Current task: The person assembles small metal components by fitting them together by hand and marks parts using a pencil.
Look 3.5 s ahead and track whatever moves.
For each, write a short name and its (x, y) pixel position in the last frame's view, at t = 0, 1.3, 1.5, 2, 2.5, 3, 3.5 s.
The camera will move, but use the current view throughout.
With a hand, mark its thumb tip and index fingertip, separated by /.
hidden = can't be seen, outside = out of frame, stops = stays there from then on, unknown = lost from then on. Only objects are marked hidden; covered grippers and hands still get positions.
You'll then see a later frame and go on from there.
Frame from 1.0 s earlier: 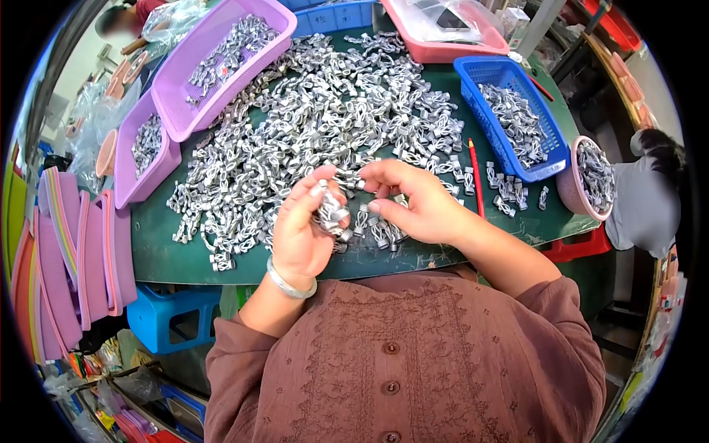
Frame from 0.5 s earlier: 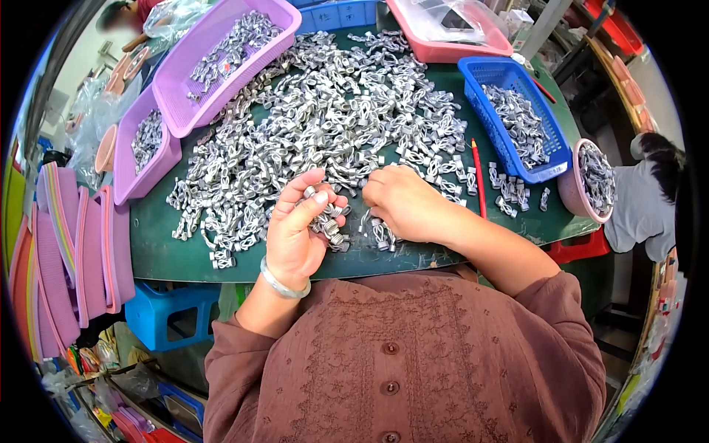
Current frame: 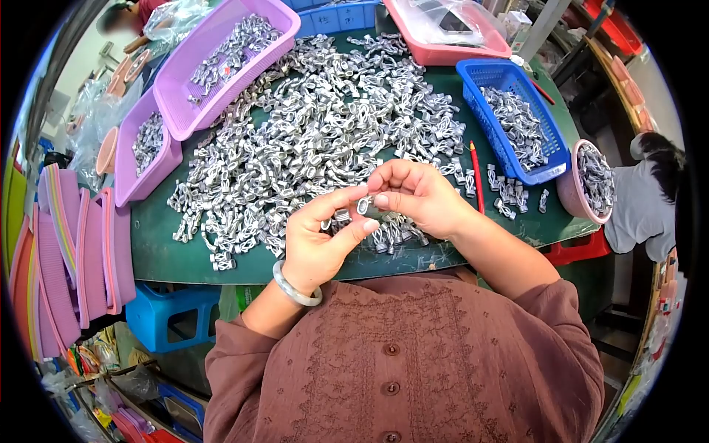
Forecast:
small silver openwork metal part: (363, 205) (366, 203) (369, 200) (365, 199) (365, 201) (371, 196) (380, 194)
left hand: (371, 225)/(366, 192) (353, 194)/(365, 194) (351, 193)/(360, 187) (345, 192)/(356, 185) (347, 190)/(360, 186) (352, 189)/(362, 181) (380, 218)/(380, 209)
right hand: (377, 198)/(372, 190) (390, 198)/(373, 190) (388, 198)/(374, 190) (383, 201)/(372, 188) (384, 201)/(373, 190) (384, 205)/(383, 188) (390, 207)/(392, 196)

